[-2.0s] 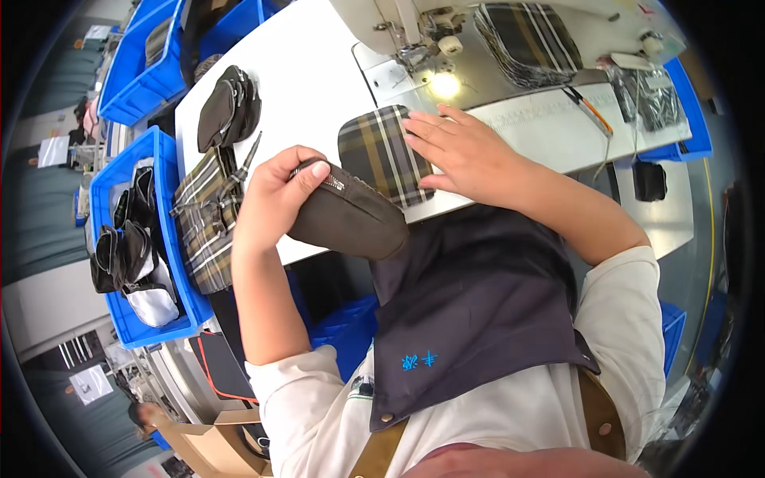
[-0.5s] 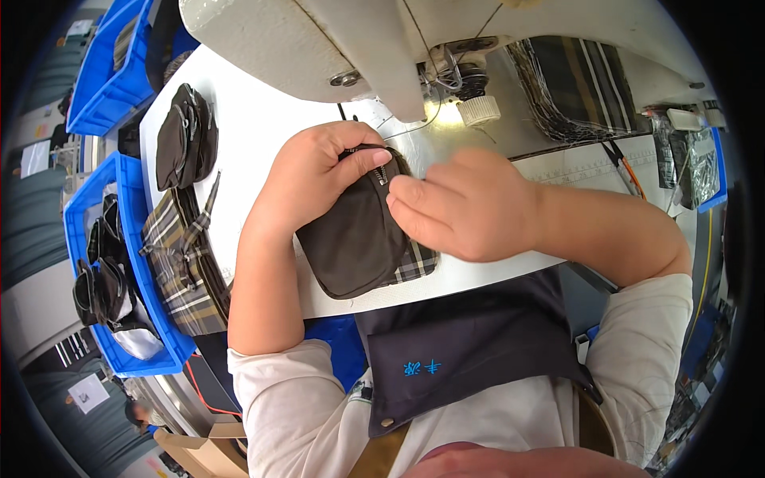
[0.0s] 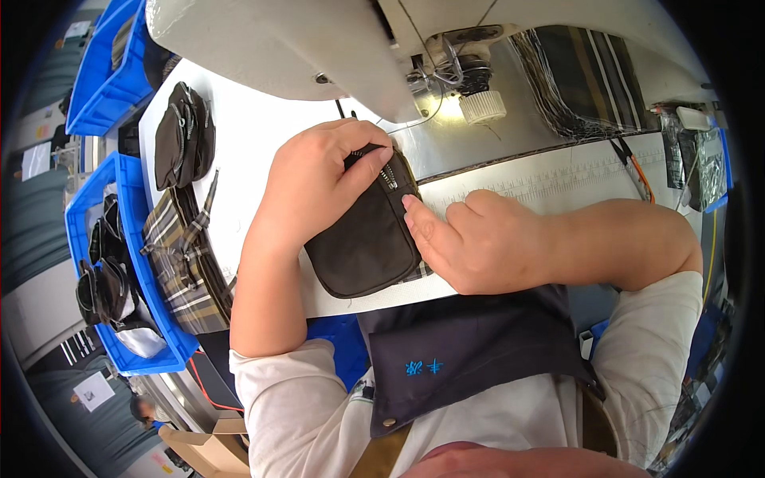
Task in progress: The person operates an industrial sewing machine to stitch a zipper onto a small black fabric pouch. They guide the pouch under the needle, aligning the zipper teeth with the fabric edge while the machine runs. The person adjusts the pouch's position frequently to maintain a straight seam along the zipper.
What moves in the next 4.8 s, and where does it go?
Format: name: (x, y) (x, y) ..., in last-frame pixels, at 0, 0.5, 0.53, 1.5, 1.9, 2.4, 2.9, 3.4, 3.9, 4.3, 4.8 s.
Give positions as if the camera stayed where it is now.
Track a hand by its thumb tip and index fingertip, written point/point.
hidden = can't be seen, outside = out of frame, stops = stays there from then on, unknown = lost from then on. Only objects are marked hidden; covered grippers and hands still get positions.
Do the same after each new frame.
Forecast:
black zippered fabric pouch: (363, 227) (366, 227) (367, 228) (367, 226) (367, 227) (367, 225) (366, 226) (359, 165) (360, 147) (357, 129) (350, 118)
plaid fabric panel: (412, 245) hidden hidden hidden hidden hidden hidden hidden hidden hidden (401, 152)
left hand: (384, 161)/(377, 146) (378, 160)/(369, 144) (377, 161)/(368, 145) (381, 153)/(373, 142) (384, 153)/(375, 143) (385, 153)/(374, 142) (379, 154)/(366, 142) (363, 89)/(361, 77) (355, 89)/(350, 70) (412, 176)/(398, 126) (383, 152)/(391, 119)
right hand: (449, 245)/(428, 216) (450, 252)/(432, 221) (450, 252)/(432, 222) (447, 256)/(433, 226) (446, 259)/(438, 231) (448, 259)/(434, 229) (454, 256)/(425, 219) (449, 167)/(430, 143) (462, 165)/(426, 133) (461, 160)/(426, 131) (460, 152)/(431, 129)

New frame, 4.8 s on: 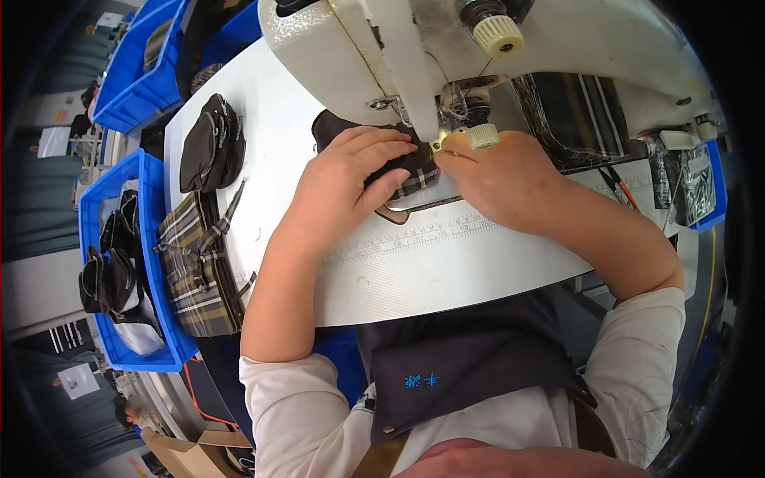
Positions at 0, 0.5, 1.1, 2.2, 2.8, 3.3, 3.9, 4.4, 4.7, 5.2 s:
black zippered fabric pouch: (373, 146) (371, 151) (360, 136) (358, 132) (357, 128) (360, 126) (360, 121) (359, 126) (358, 133) (355, 133)
left hand: (400, 178)/(409, 149) (408, 183)/(422, 155) (405, 164)/(414, 139) (411, 152)/(410, 143) (403, 154)/(403, 130) (393, 136)/(392, 124) (382, 154)/(402, 134) (396, 153)/(402, 140) (392, 164)/(405, 144) (395, 148)/(405, 134)
right hand: (466, 182)/(442, 161) (459, 209)/(425, 186) (451, 188)/(423, 164) (452, 184)/(423, 163) (448, 178)/(416, 152) (444, 172)/(416, 155) (443, 173)/(433, 163) (445, 172)/(423, 152) (444, 173)/(422, 154) (439, 172)/(421, 152)

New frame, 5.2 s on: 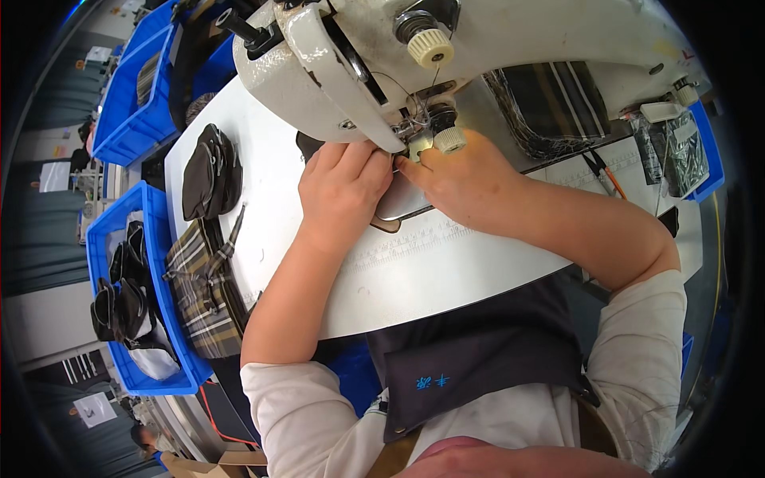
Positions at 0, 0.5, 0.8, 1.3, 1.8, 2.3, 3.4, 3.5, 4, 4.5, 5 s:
left hand: (381, 162)/(388, 147) (377, 181)/(397, 159) (376, 177)/(399, 157) (376, 180)/(402, 158) (385, 172)/(399, 158) (385, 174)/(396, 161) (385, 177)/(403, 160) (385, 177)/(404, 159) (385, 177)/(405, 152) (389, 173)/(399, 153) (391, 176)/(398, 156)
right hand: (426, 180)/(407, 163) (433, 188)/(424, 175) (433, 187)/(425, 177) (441, 168)/(439, 163) (440, 176)/(427, 162) (443, 181)/(433, 166) (443, 175)/(431, 162) (442, 175)/(427, 160) (442, 169)/(427, 154) (440, 179)/(425, 166) (437, 188)/(419, 176)

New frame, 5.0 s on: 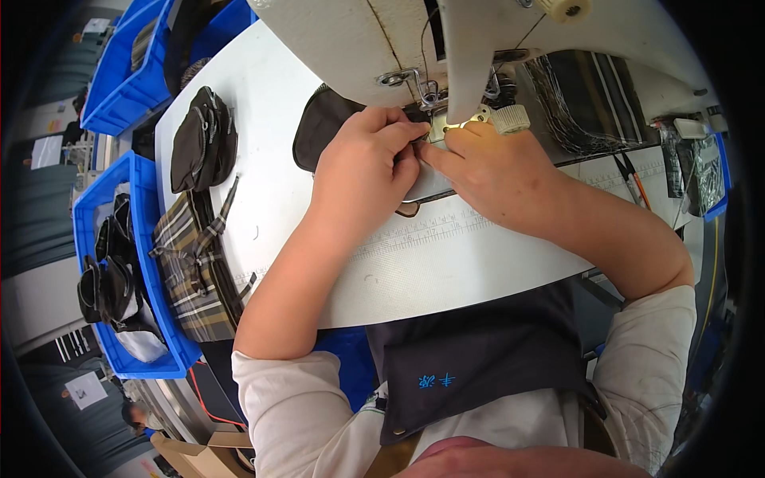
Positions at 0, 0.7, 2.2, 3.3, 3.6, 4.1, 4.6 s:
black zippered fabric pouch: (354, 129) (360, 140) (371, 158) (369, 152) (369, 154) (365, 152) (369, 162)
left hand: (408, 151)/(418, 130) (418, 160)/(424, 129) (419, 189)/(434, 141) (419, 160)/(411, 126) (423, 169)/(412, 131) (412, 159)/(413, 133) (413, 178)/(427, 149)
right hand: (457, 170)/(439, 154) (463, 168)/(453, 158) (472, 204)/(447, 181) (446, 146)/(439, 126) (438, 155)/(453, 147) (452, 175)/(456, 167) (478, 212)/(461, 179)

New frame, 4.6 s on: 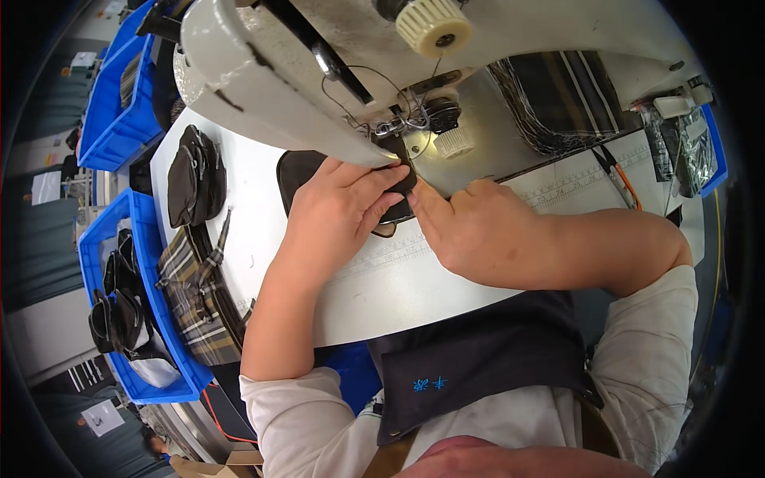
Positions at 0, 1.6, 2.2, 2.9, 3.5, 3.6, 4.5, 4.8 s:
black zippered fabric pouch: (347, 186) (346, 179) (343, 171) (339, 166) (334, 160) (338, 158) (339, 152) (337, 149)
left hand: (390, 197)/(400, 169) (394, 191)/(403, 163) (384, 176)/(397, 151) (385, 168)/(393, 147) (384, 160)/(383, 142) (381, 163)/(375, 140) (377, 143)/(363, 136) (375, 164)/(371, 140)
right hand: (458, 223)/(437, 193) (447, 220)/(425, 191) (446, 210)/(425, 184) (443, 203)/(415, 176) (444, 193)/(410, 169) (446, 193)/(410, 168) (412, 147)/(410, 137) (411, 142)/(413, 126)

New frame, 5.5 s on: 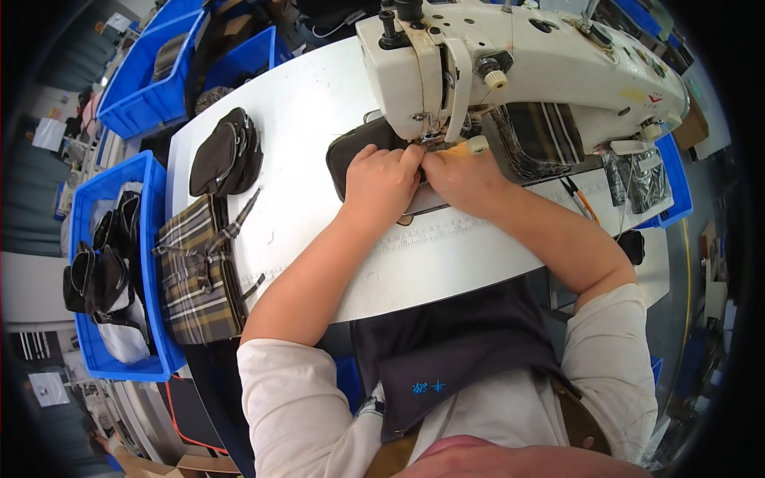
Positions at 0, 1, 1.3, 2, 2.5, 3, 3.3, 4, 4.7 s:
left hand: (410, 172)/(416, 154) (405, 172)/(409, 161) (402, 175)/(405, 159) (411, 175)/(410, 165) (411, 178)/(405, 161) (398, 176)/(407, 166) (392, 176)/(410, 166) (398, 183)/(413, 171) (404, 185)/(410, 167)
right hand: (432, 170)/(432, 162) (438, 192)/(435, 184) (442, 200)/(435, 191) (448, 207)/(426, 185) (443, 195)/(430, 176) (446, 200)/(423, 177) (443, 197)/(435, 183) (444, 199)/(439, 189) (446, 194)/(435, 180)

